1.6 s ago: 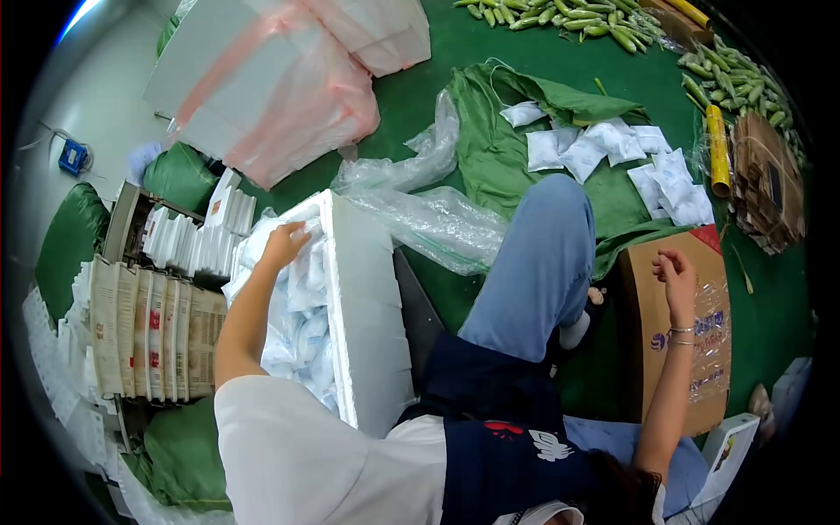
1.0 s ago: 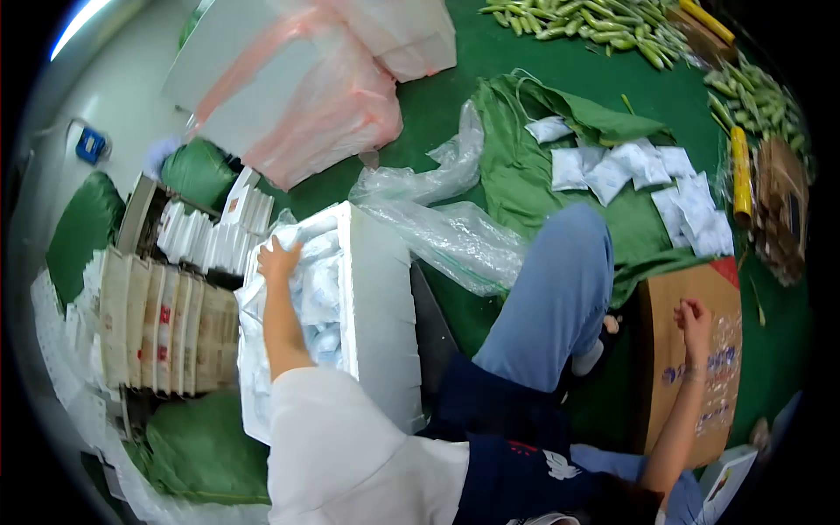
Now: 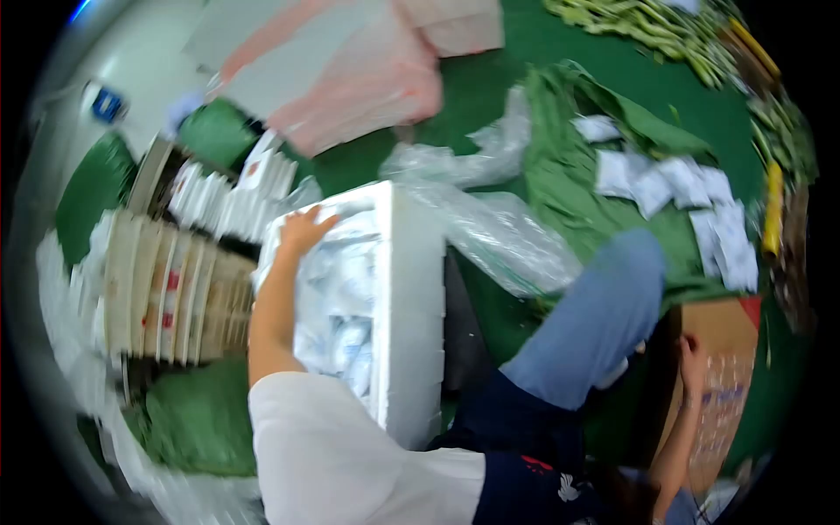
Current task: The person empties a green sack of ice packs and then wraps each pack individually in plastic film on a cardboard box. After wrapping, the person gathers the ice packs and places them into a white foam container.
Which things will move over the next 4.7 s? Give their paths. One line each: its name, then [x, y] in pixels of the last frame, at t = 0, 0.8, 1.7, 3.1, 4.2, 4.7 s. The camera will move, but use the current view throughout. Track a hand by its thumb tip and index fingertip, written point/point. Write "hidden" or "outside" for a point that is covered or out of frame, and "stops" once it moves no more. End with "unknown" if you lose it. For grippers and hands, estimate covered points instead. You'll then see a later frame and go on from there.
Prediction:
white ice pack: [614, 173] [614, 172] [761, 432] [724, 442] [706, 416] [608, 415]
clear plastic wrap film: [719, 400] [719, 400] [719, 400] [730, 425] [720, 397] [719, 407]
left hand: [337, 224]/[316, 211] [624, 174]/[596, 159] [756, 416]/[771, 394] [719, 440]/[734, 436] [717, 429]/[719, 410] [629, 439]/[610, 428]
right hand: [682, 339]/[682, 336] [705, 406]/[704, 404] [752, 428]/[764, 429] [731, 469]/[731, 465] [737, 412]/[725, 403] [701, 420]/[713, 409]

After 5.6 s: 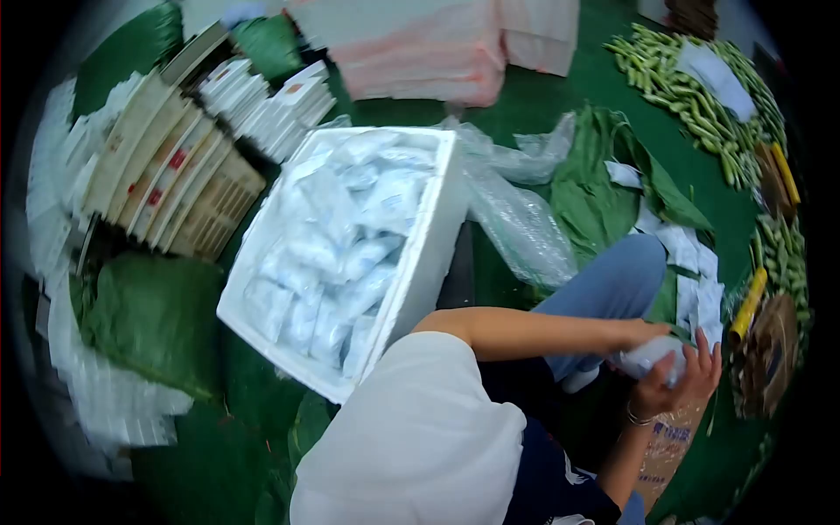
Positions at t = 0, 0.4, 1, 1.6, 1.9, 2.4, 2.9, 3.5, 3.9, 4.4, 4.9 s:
white ice pack: [651, 358] [601, 323] hidden hidden hidden hidden hidden hidden hidden hidden hidden
white ice pack: [641, 255] [641, 255] [641, 255] [641, 255] [641, 255] [641, 255] [643, 259] [716, 329] [669, 477] [676, 433] [669, 444]
left hand: [665, 334]/[658, 341] [561, 347]/[591, 283] [243, 286]/[242, 281] [262, 231]/[247, 215] [281, 218]/[262, 207] [287, 131]/[285, 125] [633, 265]/[656, 249] [727, 334]/[727, 332] [685, 424]/[695, 408] [667, 391]/[660, 386] [671, 436]/[685, 455]
right hand: [681, 352]/[690, 343] [658, 410]/[658, 345] [660, 319]/[661, 311] [649, 323]/[649, 316] [638, 316]/[636, 310] [664, 328]/[665, 324] [662, 373]/[660, 372] [709, 368]/[726, 387] [665, 469]/[667, 495] [661, 443]/[684, 453] [663, 453]/[678, 444]

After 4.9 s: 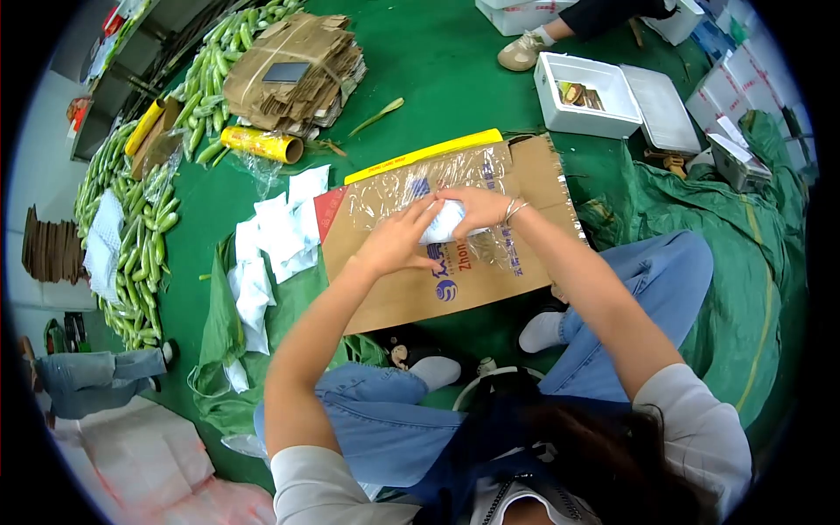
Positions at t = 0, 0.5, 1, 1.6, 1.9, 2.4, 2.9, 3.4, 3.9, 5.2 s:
white ice pack: [441, 220] [455, 224] [458, 316] [462, 269] [470, 313] [421, 429] [369, 441] [461, 386] [443, 346] hidden
clear plastic wrap film: [440, 203] [448, 207] [437, 240] [428, 222] [435, 219] [439, 209] stops
left hand: [431, 248]/[444, 202] [431, 249]/[452, 206] [455, 273]/[455, 283] [471, 257]/[438, 246] [472, 281]/[484, 306] [416, 365]/[455, 383] [331, 430]/[334, 414] [448, 360]/[473, 365] [424, 379]/[395, 356] outside
right hand: [459, 242]/[435, 209] [540, 218]/[537, 214] [501, 325]/[490, 281] [431, 228]/[429, 242] [442, 261]/[425, 255] [415, 415]/[396, 414] [360, 411]/[353, 375] [410, 410]/[402, 390] [365, 383]/[354, 364] [330, 352]/[330, 348]

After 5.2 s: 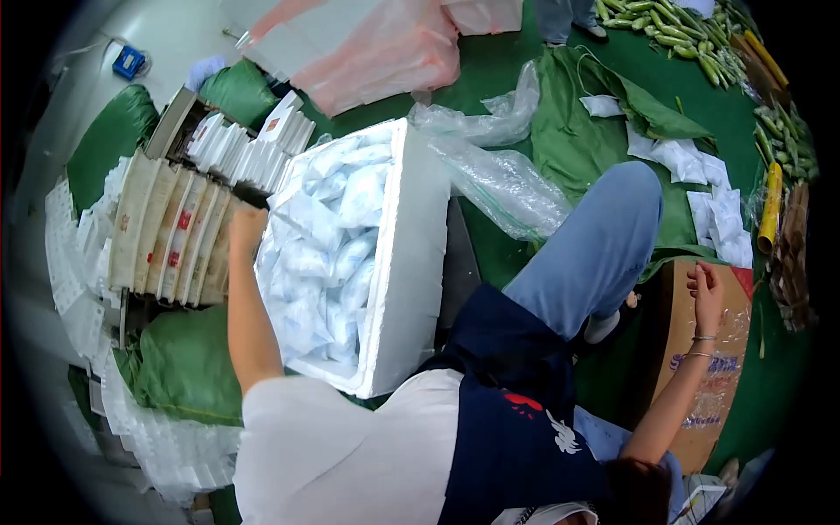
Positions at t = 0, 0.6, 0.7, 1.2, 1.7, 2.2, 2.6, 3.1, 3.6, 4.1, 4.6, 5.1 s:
white ice pack: [601, 105] [601, 105] [601, 105] [601, 105] [601, 105] [601, 105] [614, 163] [624, 186] [768, 302] [733, 361] [706, 358] [721, 351]
green woven sack: [604, 144] [604, 144] [604, 144] [637, 163] [675, 138] [645, 139] [714, 175] stops
clear plastic wrap film: [709, 367] [709, 367] [709, 367] [709, 367] [709, 367] [709, 367] [709, 367] [709, 367] [709, 367] [711, 362] [723, 366] [725, 355]
left hand: [263, 211]/[259, 220] [642, 168]/[640, 144] [647, 156]/[645, 121] [679, 170]/[681, 173] [686, 29]/[683, 24] [574, 130]/[576, 124] [606, 152]/[623, 143] [627, 186]/[623, 193] [776, 319]/[779, 322] [698, 330]/[704, 302] [743, 348]/[734, 352] [739, 304]/[734, 308]
right hand: [697, 266]/[693, 263] [693, 316]/[692, 315] [695, 325]/[694, 325] [706, 320]/[703, 321] [706, 324]/[704, 323] [704, 331]/[702, 329] [704, 329]/[706, 328] [687, 391]/[687, 389] [752, 318]/[783, 352] [716, 383]/[749, 387] [691, 386]/[728, 368] [706, 374]/[739, 372]

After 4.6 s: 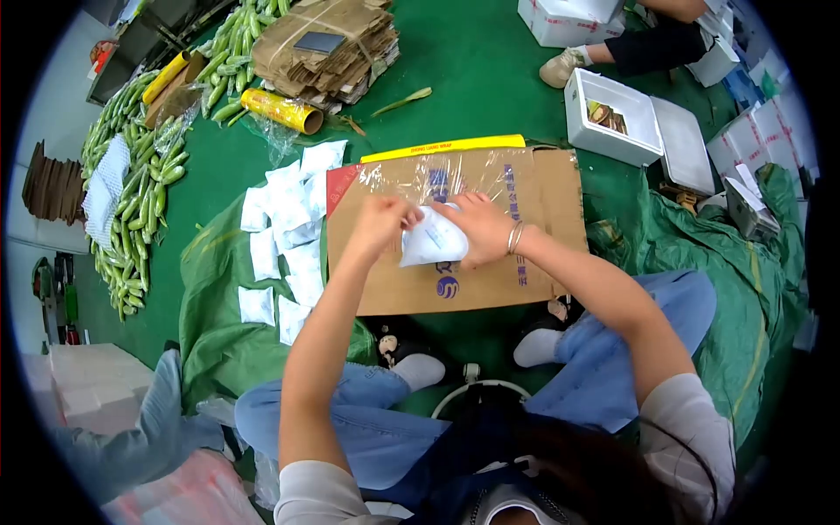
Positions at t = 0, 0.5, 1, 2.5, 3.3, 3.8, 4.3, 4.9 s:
white ice pack: [433, 238] [422, 210] [442, 196] [455, 233] [472, 299] [473, 294] [476, 446] [449, 360]
clear plastic wrap film: [440, 197] [426, 202] [443, 176] [441, 206] [440, 213] [427, 226] [433, 211] [442, 213]
left hand: [407, 204]/[414, 221] [353, 230]/[358, 243] [423, 235]/[442, 177] [471, 218]/[451, 198] [470, 271]/[467, 269] [466, 275]/[470, 278] [497, 442]/[520, 444] [437, 343]/[480, 350]
right hand: [468, 265]/[438, 205] [452, 239]/[442, 183] [453, 224]/[444, 172] [454, 185]/[443, 200] [460, 254]/[443, 254] [460, 244]/[447, 248] [458, 247]/[446, 234] [434, 352]/[426, 324]

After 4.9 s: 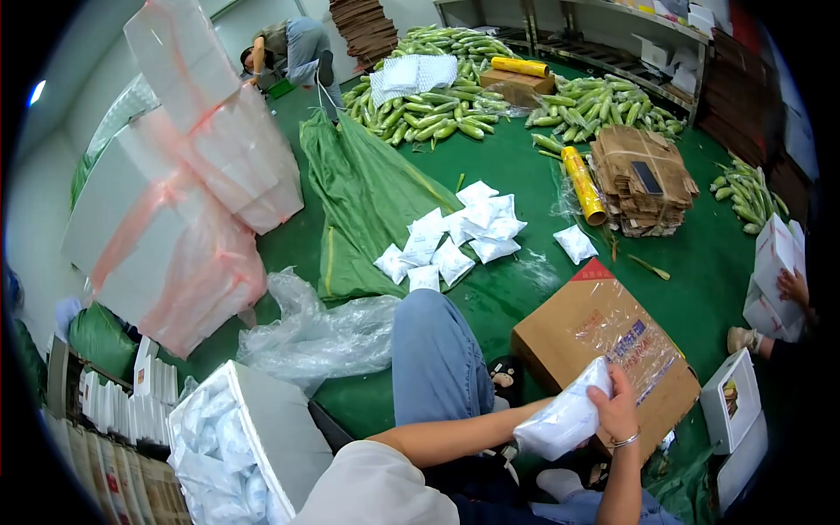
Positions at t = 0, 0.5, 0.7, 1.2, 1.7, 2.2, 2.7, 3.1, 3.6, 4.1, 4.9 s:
white ice pack: [564, 415] [569, 394] [545, 418] [565, 387] [558, 410] [400, 408] [252, 513] hidden hidden hidden hidden
left hand: [579, 397]/[589, 424] [561, 354]/[569, 363] [560, 382]/[579, 388] [576, 375]/[558, 361] [586, 392]/[582, 384] [364, 369]/[376, 366] [225, 483]/[222, 484] [266, 471]/[263, 469] [381, 412]/[379, 410] [390, 417]/[389, 414] [390, 355]/[384, 346]
right hand: [589, 393]/[599, 377] [589, 378]/[624, 343] [545, 415]/[568, 387] [594, 357]/[594, 340] [573, 357]/[550, 348] [428, 436]/[407, 411] [456, 391]/[451, 386] [453, 384]/[451, 380] [494, 362]/[491, 364] [504, 357]/[500, 359] [511, 351]/[508, 353]

